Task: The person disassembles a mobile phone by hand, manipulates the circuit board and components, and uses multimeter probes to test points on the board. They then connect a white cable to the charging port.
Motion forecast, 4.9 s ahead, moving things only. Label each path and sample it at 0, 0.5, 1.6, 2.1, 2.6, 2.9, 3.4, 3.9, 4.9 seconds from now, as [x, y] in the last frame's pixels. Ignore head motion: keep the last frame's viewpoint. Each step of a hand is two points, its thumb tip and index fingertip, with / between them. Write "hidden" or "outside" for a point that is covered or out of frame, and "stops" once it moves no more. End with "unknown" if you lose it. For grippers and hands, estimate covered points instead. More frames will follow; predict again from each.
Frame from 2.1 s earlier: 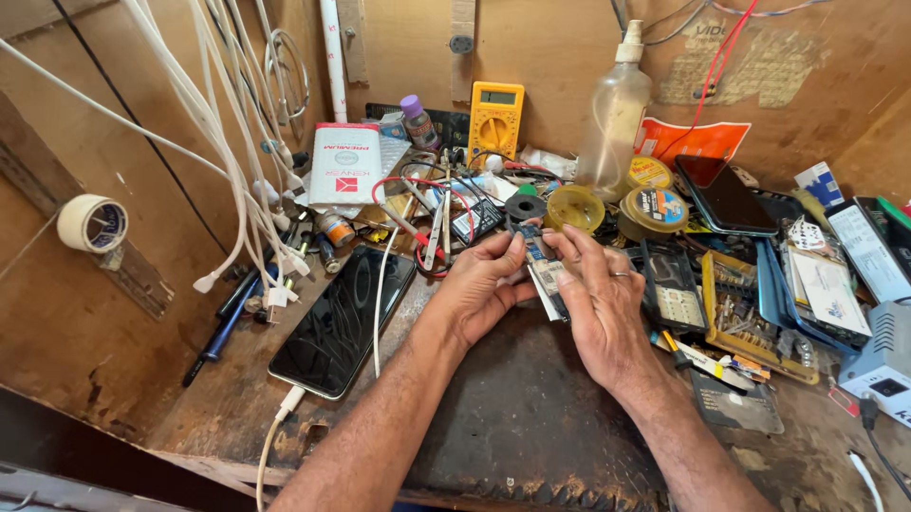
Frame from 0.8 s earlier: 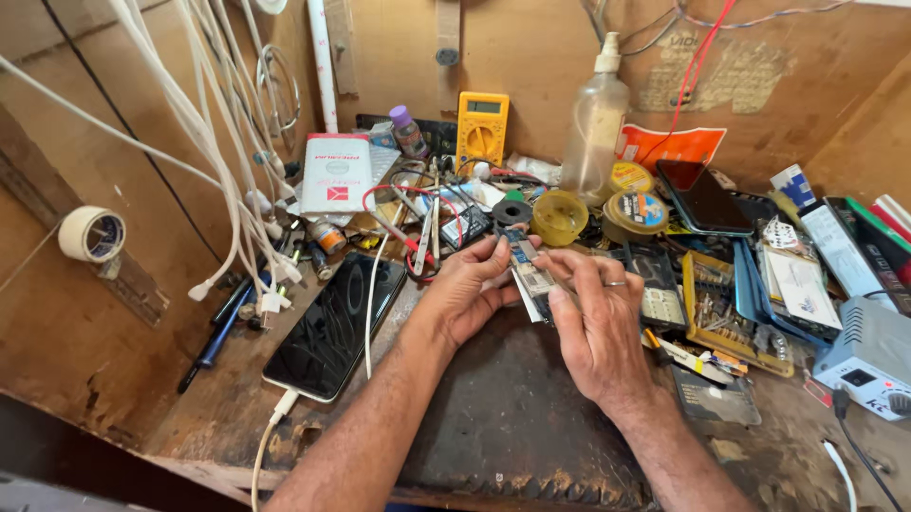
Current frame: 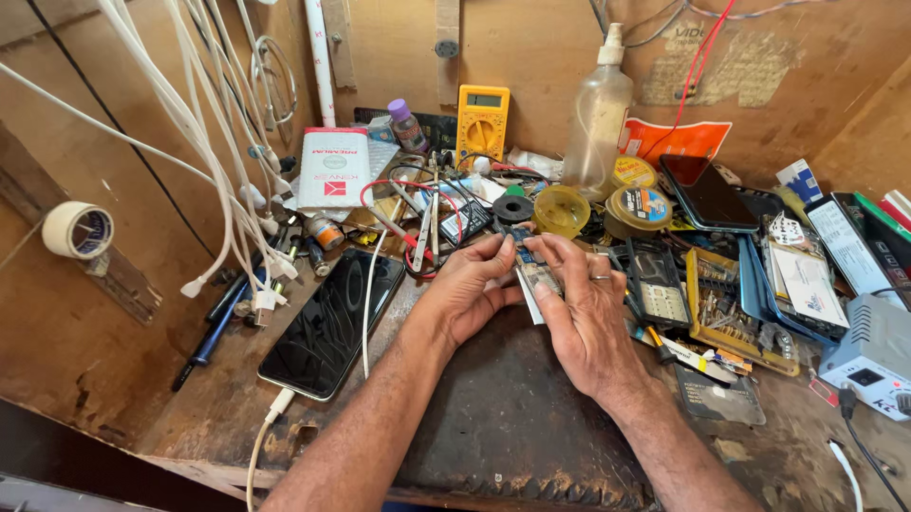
left hand: [514, 244]/[531, 236] [502, 235]/[523, 228] [501, 237]/[520, 228] [503, 240]/[516, 226] [499, 237]/[518, 228] [497, 236]/[515, 228] [500, 237]/[514, 229] [496, 231]/[512, 217] [539, 275]/[542, 263]
right hand: [542, 289]/[543, 238] [553, 286]/[551, 244] [547, 299]/[535, 255] [577, 280]/[547, 252] [574, 297]/[554, 256] [534, 307]/[536, 266] [527, 305]/[541, 275] [535, 302]/[575, 257] [558, 275]/[555, 267]

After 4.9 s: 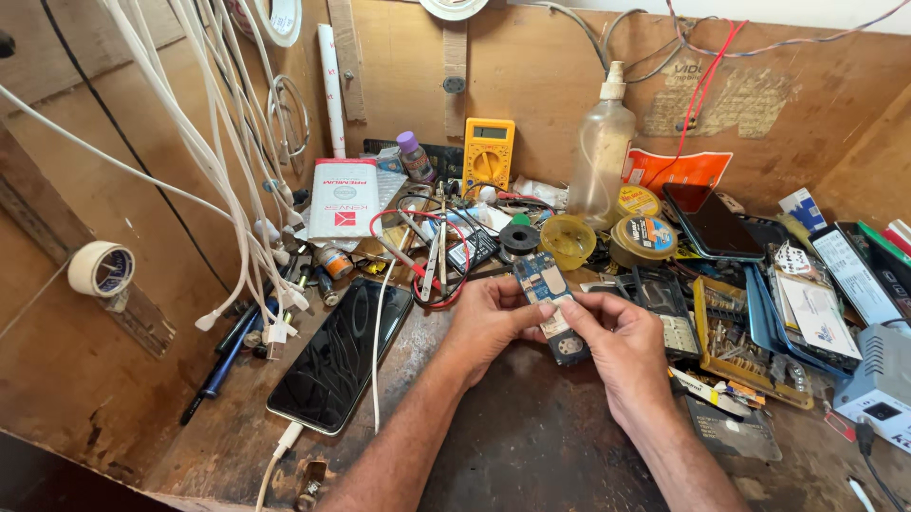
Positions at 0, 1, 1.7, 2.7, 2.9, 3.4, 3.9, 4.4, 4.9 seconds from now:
phone circuit board: [551, 309] [553, 329] [555, 333] [554, 338] [554, 336] [542, 334] [545, 339] [511, 338] [511, 352]
white charging cable: [376, 341] [376, 341] [376, 341] [376, 341] [376, 341] [376, 341] [376, 341] [367, 431] [363, 442]
left hand: [550, 307]/[552, 295] [558, 320]/[561, 309] [556, 323]/[561, 313] [556, 326]/[561, 316] [556, 324]/[561, 312] [538, 285]/[520, 269] [487, 270]/[484, 258] [388, 281]/[365, 265] [393, 195]/[399, 142]
right hand: [568, 306]/[565, 299] [566, 296]/[565, 295] [570, 301]/[572, 297] [567, 303]/[571, 301] [569, 305]/[566, 297] [569, 303]/[570, 291] [561, 305]/[562, 296] [515, 297]/[520, 286] [522, 276]/[527, 275]

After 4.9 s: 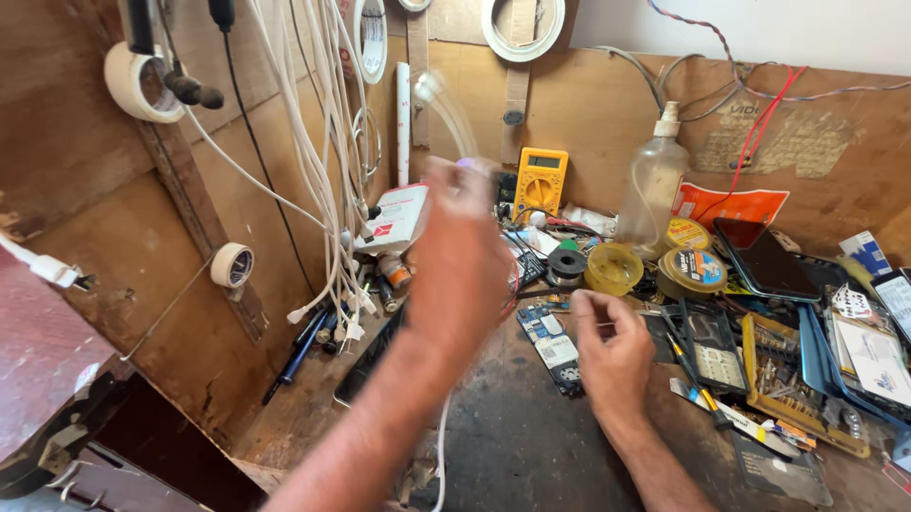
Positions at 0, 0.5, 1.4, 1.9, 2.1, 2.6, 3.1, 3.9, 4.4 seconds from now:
phone circuit board: [554, 348] [554, 348] [584, 360] [602, 353] [606, 356] [591, 339] [573, 289] stops
white charging cable: [443, 420] [625, 453] [617, 469] [621, 470] [624, 463] [625, 462] [615, 476] stops
left hand: [473, 215]/[482, 171] [562, 337]/[582, 319] [544, 367]/[565, 335] [576, 364]/[572, 348] [589, 364]/[584, 353] [587, 344]/[587, 334] [579, 299]/[574, 290] [581, 293]/[575, 286] [581, 290]/[574, 283]
right hand: [578, 295]/[581, 296] [681, 323]/[658, 329] [669, 335]/[644, 341] [632, 339]/[637, 344] [631, 340]/[636, 335] [675, 326]/[647, 327] [623, 340]/[621, 333] [620, 340]/[622, 333] [621, 340]/[617, 338]

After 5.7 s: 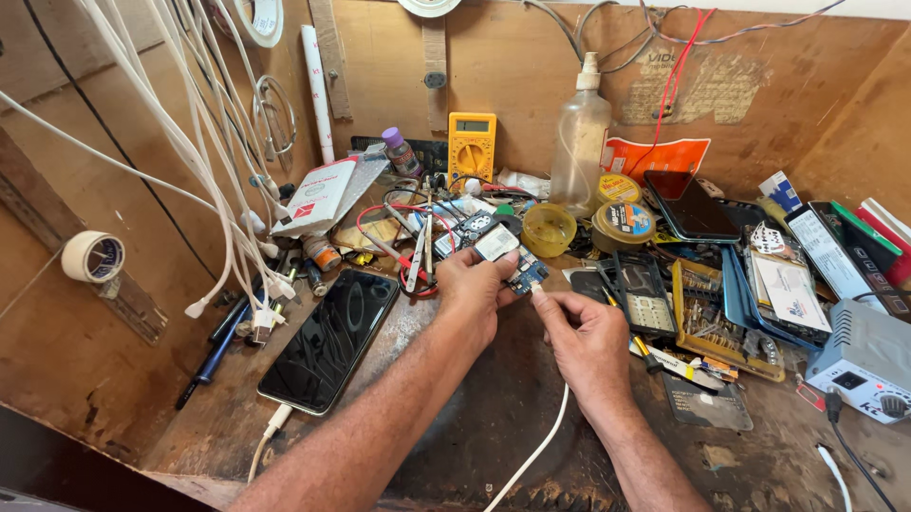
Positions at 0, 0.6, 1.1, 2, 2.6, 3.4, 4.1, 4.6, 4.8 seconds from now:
phone circuit board: [503, 252] [498, 250] [497, 247] [497, 253] [501, 257] [499, 253] [498, 255] [514, 298] [518, 305]
white charging cable: [548, 437] [548, 436] [550, 437] [545, 429] [545, 430] [541, 440] [541, 451] [519, 420] [519, 420]
left hand: [513, 254]/[506, 250] [511, 251]/[503, 245] [511, 253]/[503, 239] [511, 256]/[499, 249] [513, 256]/[503, 252] [513, 258]/[503, 250] [515, 263]/[503, 251] [517, 292]/[512, 286] [515, 293]/[496, 286]
right hand: [536, 296]/[533, 305] [542, 296]/[535, 304] [534, 303]/[529, 306] [548, 295]/[541, 309] [549, 294]/[541, 305] [534, 304]/[535, 301] [529, 302]/[531, 304] [569, 284]/[564, 298] [566, 283]/[560, 297]

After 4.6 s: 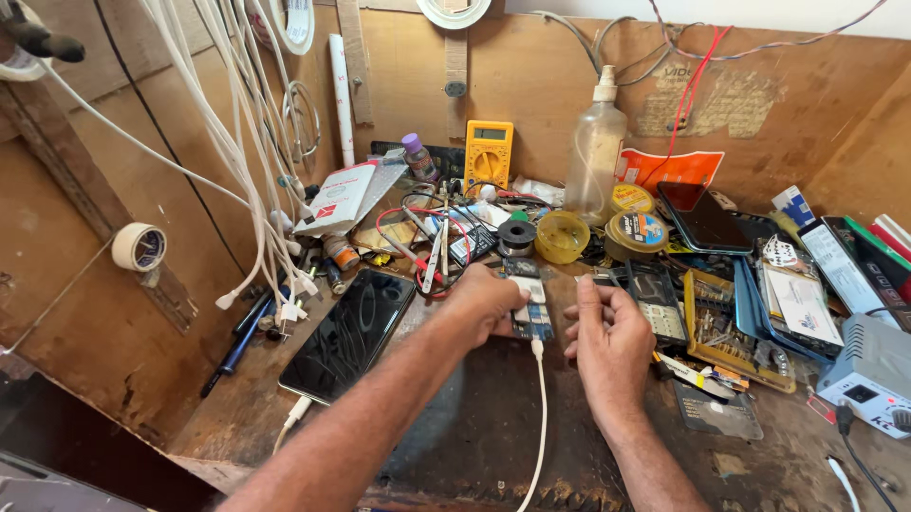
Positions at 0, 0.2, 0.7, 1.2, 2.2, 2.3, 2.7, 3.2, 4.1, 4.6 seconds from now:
red multimeter probe: [414, 259] [414, 259] hidden hidden [437, 228] [446, 219] [464, 226] [485, 311] [483, 251] [466, 209]
black and grey multimeter probe: hidden hidden hidden hidden [414, 135] [411, 122] [443, 148] [431, 132] [509, 236] [563, 228]
left hand: [530, 293]/[524, 288] [528, 294]/[509, 286] [432, 235]/[424, 228] [402, 211]/[368, 193] [407, 148]/[396, 145] [408, 137]/[402, 142] [445, 169]/[446, 181] [449, 125]/[437, 143] [491, 209]/[493, 195] [455, 197]/[452, 196]
right hand: [583, 286]/[577, 300] [580, 284]/[573, 299] [572, 287]/[567, 302] [567, 290]/[565, 304] [567, 293]/[565, 304] [568, 294]/[567, 304] [482, 275]/[502, 248] [464, 276]/[461, 281] [514, 249]/[510, 236] [562, 229]/[553, 222]

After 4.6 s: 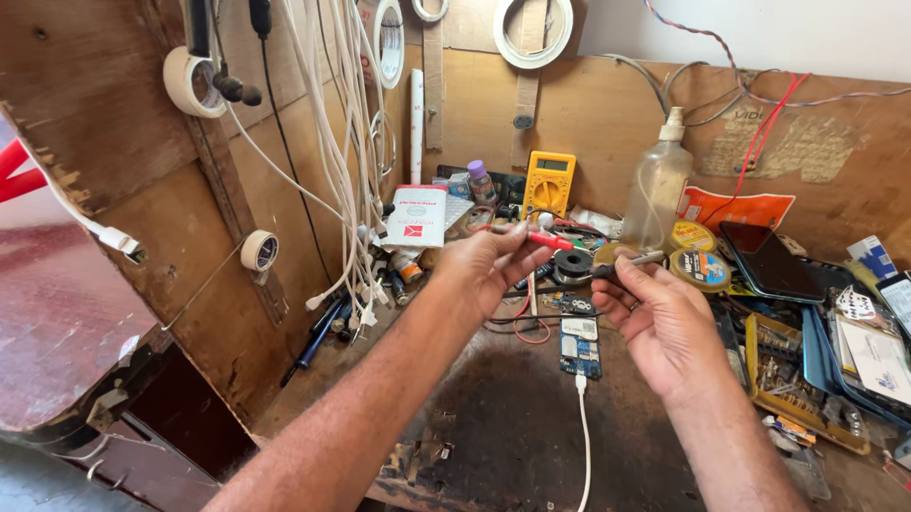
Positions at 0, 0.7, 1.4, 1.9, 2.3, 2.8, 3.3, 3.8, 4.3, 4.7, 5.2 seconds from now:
red multimeter probe: [534, 238] [529, 244] [519, 239] [591, 258] [582, 263] [594, 267] [597, 265] [594, 270] [602, 271] [597, 280] [534, 303]
black and grey multimeter probe: [628, 263] [659, 268] [673, 266] [654, 234] [654, 266] [657, 266] [657, 274] [663, 277] [668, 277] [667, 290] [661, 299]
left hand: [523, 225]/[520, 224] [514, 238]/[528, 240] [501, 235]/[510, 236] [579, 275]/[583, 289] [538, 199]/[545, 200] [554, 203]/[551, 198] [555, 198]/[550, 197] [553, 181]/[547, 189] [547, 163]/[556, 174] [575, 267]/[576, 281] [544, 306]/[533, 290]
right hand: [628, 263]/[618, 256] [631, 254]/[640, 252] [652, 252]/[659, 251] [618, 245]/[610, 249] [626, 263]/[617, 255] [617, 268]/[611, 262] [631, 272]/[622, 259] [631, 274]/[625, 263] [635, 273]/[627, 262] [636, 292]/[626, 280] [627, 304]/[622, 292]

